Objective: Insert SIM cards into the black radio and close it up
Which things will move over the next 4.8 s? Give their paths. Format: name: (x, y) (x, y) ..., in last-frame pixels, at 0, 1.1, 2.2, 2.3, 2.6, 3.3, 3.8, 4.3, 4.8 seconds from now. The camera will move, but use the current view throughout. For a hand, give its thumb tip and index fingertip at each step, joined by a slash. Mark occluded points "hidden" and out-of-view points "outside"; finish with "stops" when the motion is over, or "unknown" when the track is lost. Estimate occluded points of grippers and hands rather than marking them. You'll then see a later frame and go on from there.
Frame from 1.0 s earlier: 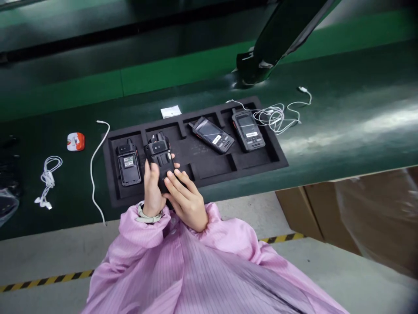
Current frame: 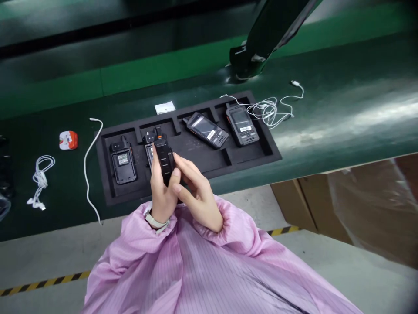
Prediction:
black handheld radio: (165, 161) (158, 160) (157, 154) (158, 155) (160, 156) (157, 158) (155, 156) (158, 155) (159, 157)
left hand: (174, 167)/(158, 143) (152, 157)/(157, 144) (160, 155)/(158, 151) (161, 156)/(158, 151) (163, 156)/(161, 151) (164, 157)/(158, 150) (164, 154)/(155, 148) (165, 155)/(158, 152) (163, 157)/(157, 152)
right hand: (173, 183)/(172, 153) (161, 190)/(162, 158) (170, 171)/(159, 140) (170, 172)/(157, 141) (166, 173)/(160, 142) (165, 175)/(158, 144) (163, 172)/(155, 139) (164, 172)/(155, 141) (165, 174)/(157, 144)

